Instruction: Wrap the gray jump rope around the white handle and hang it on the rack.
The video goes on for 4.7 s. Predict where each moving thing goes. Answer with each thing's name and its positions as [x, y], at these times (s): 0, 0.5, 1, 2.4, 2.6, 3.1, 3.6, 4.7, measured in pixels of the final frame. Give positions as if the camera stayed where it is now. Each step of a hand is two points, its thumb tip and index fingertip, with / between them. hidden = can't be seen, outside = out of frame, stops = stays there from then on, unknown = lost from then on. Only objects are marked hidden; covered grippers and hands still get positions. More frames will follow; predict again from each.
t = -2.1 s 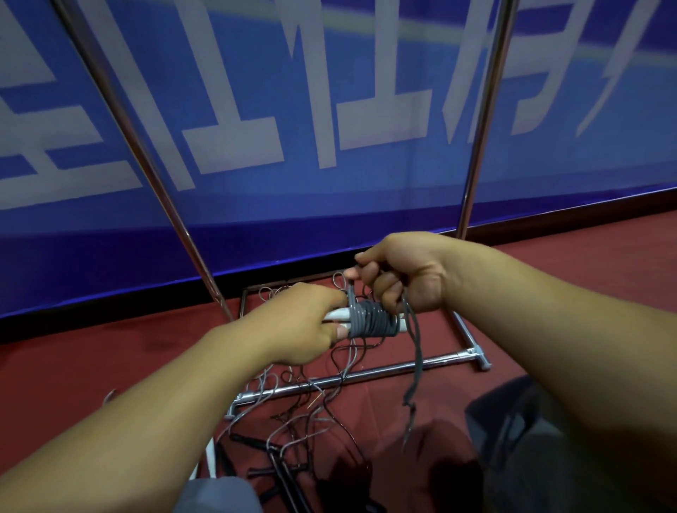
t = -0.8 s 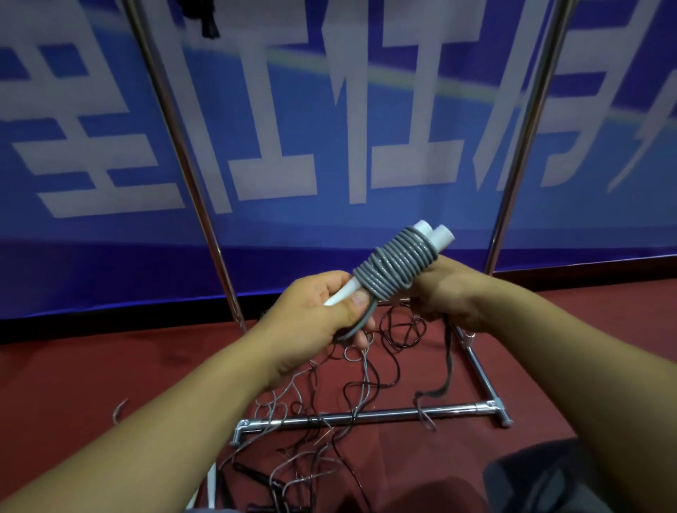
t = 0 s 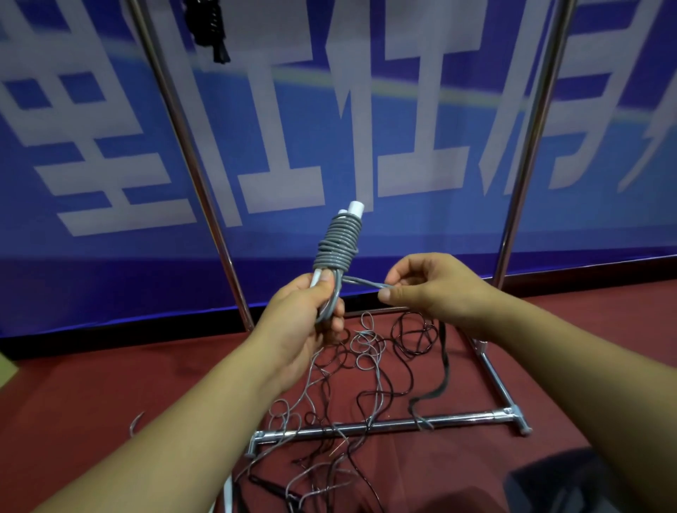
gray jump rope with white handles: [336, 248] [367, 255] [340, 241] [318, 260] [328, 268] [352, 290] [374, 327] [416, 383]
left hand: [334, 271]/[344, 283] [353, 282]/[361, 296] [328, 268]/[342, 280] [303, 274]/[312, 291] [311, 279]/[312, 301] [332, 297]/[326, 309] [359, 329]/[345, 341] [394, 383]/[377, 384]
right hand: [378, 297]/[386, 289] [397, 272]/[401, 300] [382, 282]/[401, 306] [357, 301]/[384, 328] [365, 300]/[390, 329] [375, 294]/[393, 338] [390, 296]/[404, 328] [390, 332]/[410, 345]

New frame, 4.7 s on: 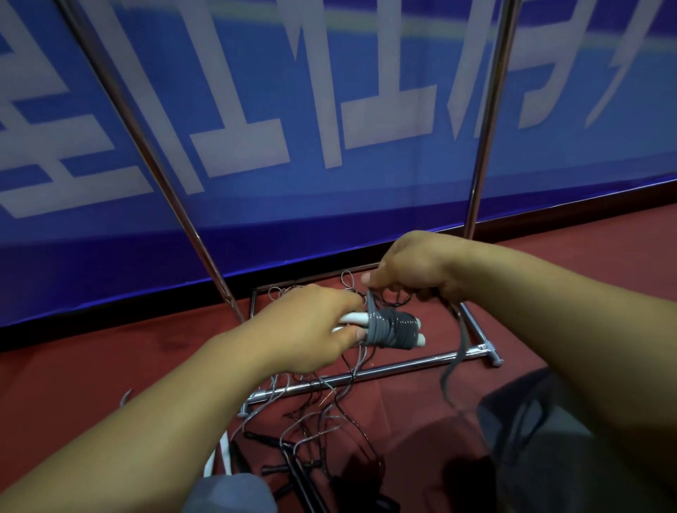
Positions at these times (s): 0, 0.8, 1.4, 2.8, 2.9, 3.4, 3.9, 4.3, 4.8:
gray jump rope with white handles: [385, 328] [387, 272] [314, 190] [273, 211] [278, 208] [277, 224] [275, 219] [299, 238] [324, 279]
left hand: [364, 330]/[346, 333] [341, 293]/[347, 300] [289, 219]/[306, 226] [251, 228]/[268, 234] [255, 228]/[271, 233] [254, 235]/[266, 247] [254, 233]/[263, 244] [272, 243]/[278, 258] [307, 273]/[295, 290]
right hand: [358, 282]/[378, 292] [363, 295]/[365, 295] [332, 230]/[346, 247] [349, 265]/[365, 272] [342, 292]/[363, 301] [341, 236]/[341, 259] [351, 270]/[352, 296] [351, 263]/[362, 279] [333, 265]/[362, 273]

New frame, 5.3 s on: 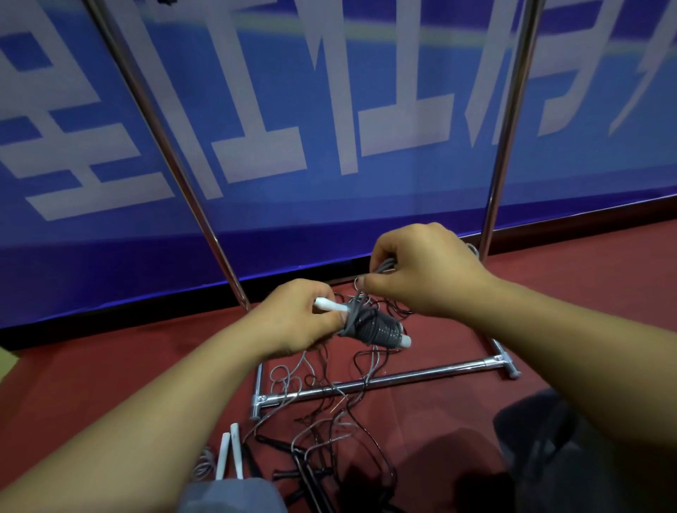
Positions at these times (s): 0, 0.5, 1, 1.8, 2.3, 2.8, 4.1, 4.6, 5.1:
gray jump rope with white handles: [369, 325] [382, 328] [395, 326] [404, 315] [332, 207] [317, 214] [322, 237] [318, 237] [323, 226]
left hand: [344, 313]/[329, 321] [357, 314]/[341, 325] [368, 317]/[357, 324] [359, 305]/[359, 312] [303, 231]/[317, 234] [290, 234]/[305, 243] [295, 251]/[300, 257] [293, 249]/[299, 257] [303, 246]/[316, 251]
right hand: [358, 276]/[378, 274] [381, 272]/[369, 258] [383, 260]/[367, 263] [377, 262]/[361, 262] [334, 262]/[349, 271] [340, 263]/[346, 267] [384, 227]/[373, 224] [381, 218]/[405, 191] [345, 263]/[357, 253]

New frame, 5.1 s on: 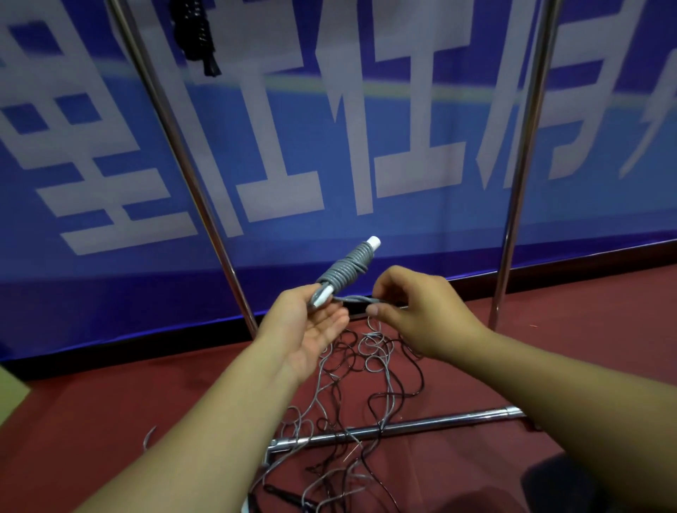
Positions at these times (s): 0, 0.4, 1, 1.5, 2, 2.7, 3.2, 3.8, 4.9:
gray jump rope with white handles: [345, 271] [352, 260] [355, 272] [364, 287] [377, 320] [424, 367] [433, 375] [435, 288] [369, 294]
left hand: [325, 291]/[337, 295] [325, 278]/[339, 284] [322, 279]/[335, 289] [333, 285]/[328, 307] [370, 314]/[360, 324] [388, 346]/[383, 357] [400, 350]/[392, 359] [369, 302]/[388, 311] [336, 285]/[341, 304]
right hand: [367, 308]/[378, 299] [382, 291]/[382, 313] [337, 329]/[364, 348] [365, 306]/[353, 343] [386, 300]/[390, 316] [402, 301]/[406, 309] [404, 306]/[414, 318] [399, 311]/[408, 315] [357, 332]/[376, 344]

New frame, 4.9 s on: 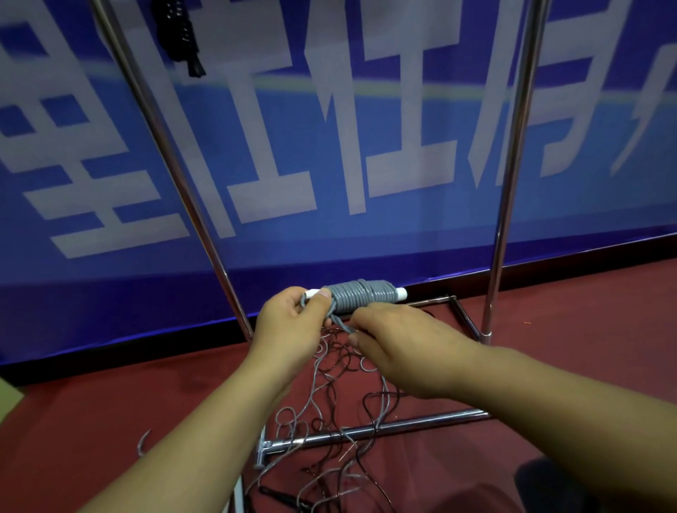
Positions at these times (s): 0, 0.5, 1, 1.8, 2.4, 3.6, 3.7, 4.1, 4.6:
gray jump rope with white handles: [358, 295] [361, 327] [399, 359] [373, 284] [324, 333] [344, 357] [346, 359] [343, 367] [343, 308]
left hand: [325, 286]/[330, 305] [345, 309]/[338, 322] [360, 332]/[361, 345] [319, 264]/[360, 273] [287, 256]/[346, 287] [360, 284]/[372, 304] [364, 286]/[374, 307] [361, 293]/[358, 325] [362, 298]/[346, 325]
right hand: [346, 333]/[364, 345] [352, 315]/[375, 318] [361, 311]/[385, 315] [372, 244]/[391, 265] [324, 294]/[329, 308] [363, 284]/[356, 270] [363, 286]/[357, 279] [358, 290]/[372, 297] [350, 280]/[358, 303]

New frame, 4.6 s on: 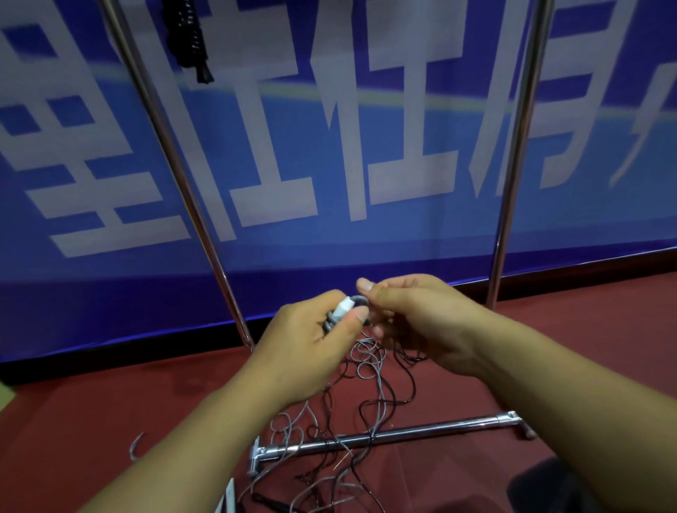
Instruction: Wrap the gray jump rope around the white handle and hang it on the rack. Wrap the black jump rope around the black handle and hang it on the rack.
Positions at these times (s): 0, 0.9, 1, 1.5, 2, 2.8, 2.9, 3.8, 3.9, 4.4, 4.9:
gray jump rope with white handles: [343, 315] [345, 300] [340, 301] [347, 343] [323, 184] [230, 20] [229, 23] [254, 6] [254, 6] hidden hidden
left hand: [364, 306]/[346, 332] [369, 301]/[351, 313] [363, 290]/[353, 314] [345, 249]/[370, 292] [328, 61]/[342, 97] outside outside [272, 205]/[287, 231] [290, 268]/[304, 293] [353, 461]/[352, 492] outside
right hand: [351, 287]/[359, 310] [372, 270]/[376, 282] [367, 271]/[374, 288] [366, 243]/[355, 260] [349, 4]/[342, 44] outside outside [303, 191]/[302, 202] [343, 276]/[346, 290] [391, 452]/[406, 475] outside

